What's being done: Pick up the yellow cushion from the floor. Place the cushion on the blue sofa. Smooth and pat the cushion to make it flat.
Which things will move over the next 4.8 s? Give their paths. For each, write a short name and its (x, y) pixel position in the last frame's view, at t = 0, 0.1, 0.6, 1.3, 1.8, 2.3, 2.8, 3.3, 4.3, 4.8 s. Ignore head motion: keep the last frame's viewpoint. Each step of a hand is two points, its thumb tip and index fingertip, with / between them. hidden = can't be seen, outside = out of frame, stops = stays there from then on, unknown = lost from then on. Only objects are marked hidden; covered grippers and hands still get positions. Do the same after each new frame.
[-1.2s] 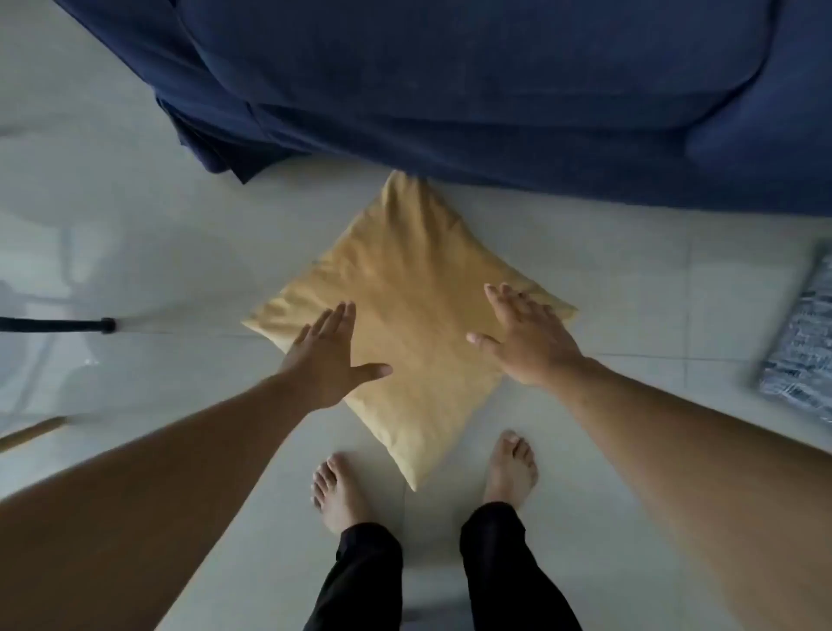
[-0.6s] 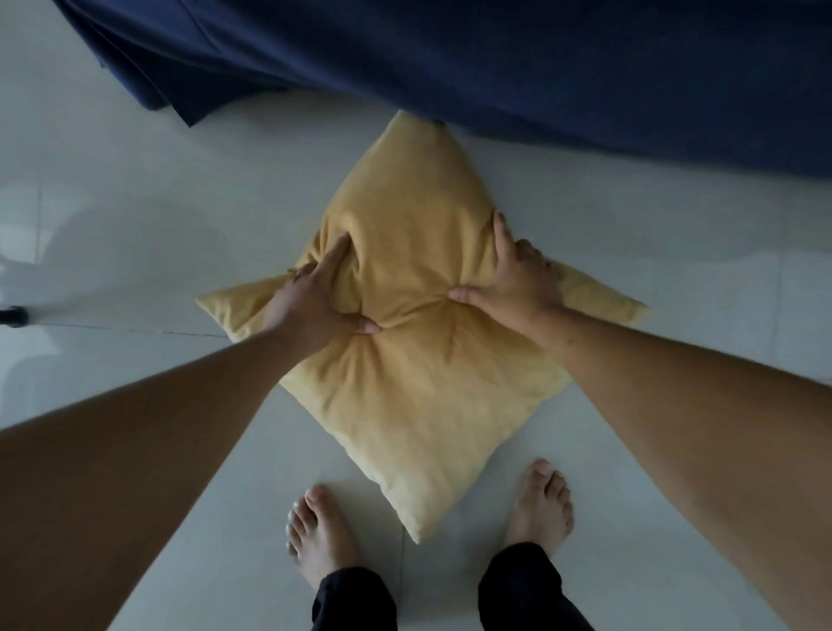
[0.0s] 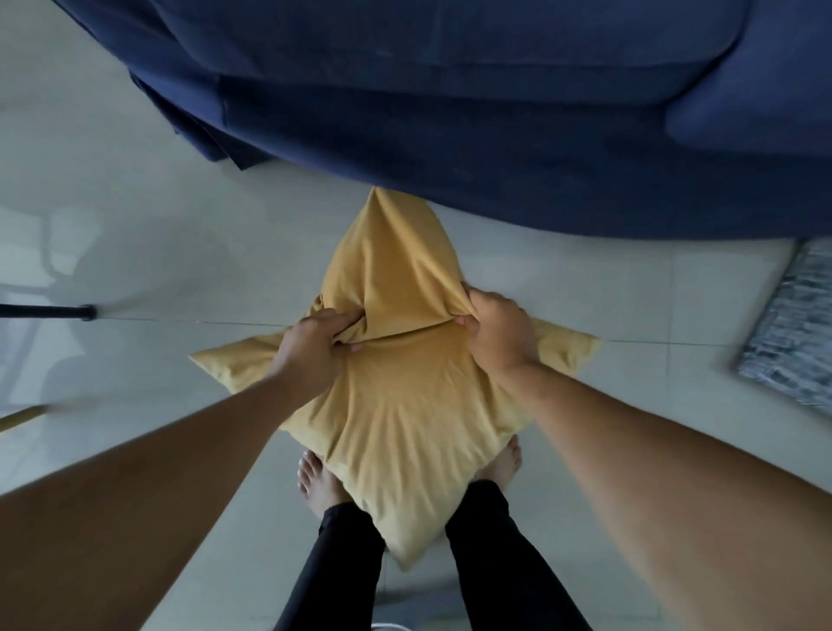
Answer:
yellow cushion: (400, 358) (404, 381) (456, 484) hidden hidden hidden hidden hidden hidden outside
left hand: (359, 343)/(365, 311) (355, 365)/(363, 325) (270, 461)/(332, 287) unknown
right hand: (463, 314)/(456, 295) (477, 331)/(462, 303) (798, 423)/(823, 225) unknown

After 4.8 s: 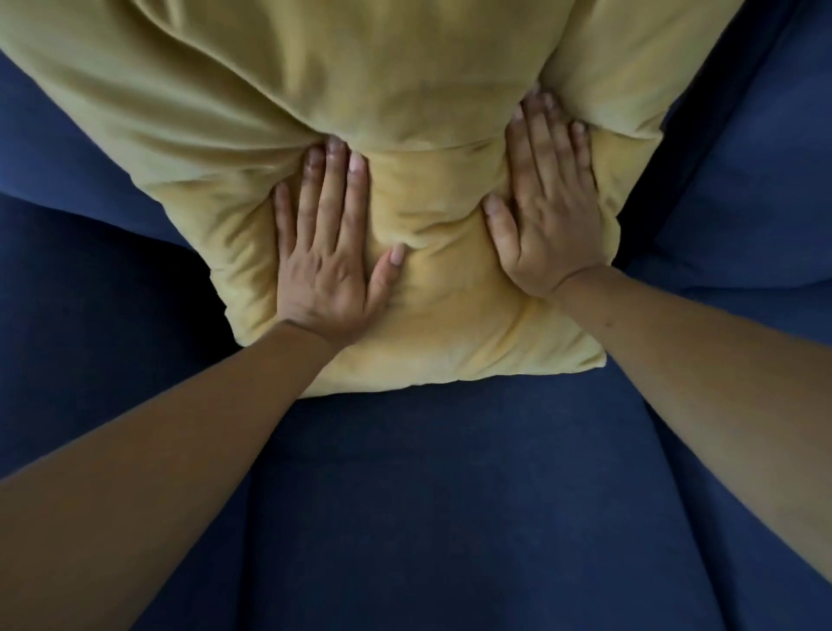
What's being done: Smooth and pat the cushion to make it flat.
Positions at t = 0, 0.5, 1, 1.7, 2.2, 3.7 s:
yellow cushion: (422, 137) (434, 139) (462, 132) (435, 164) (421, 130) (412, 168)
left hand: (395, 237)/(339, 156) (387, 288)/(339, 203) (522, 200)/(560, 78) (670, 111)/outside (376, 105)/outside outside
right hand: (493, 187)/(524, 106) (540, 268)/(597, 197) (539, 274)/(593, 235) (572, 300)/(594, 296) (556, 98)/outside outside

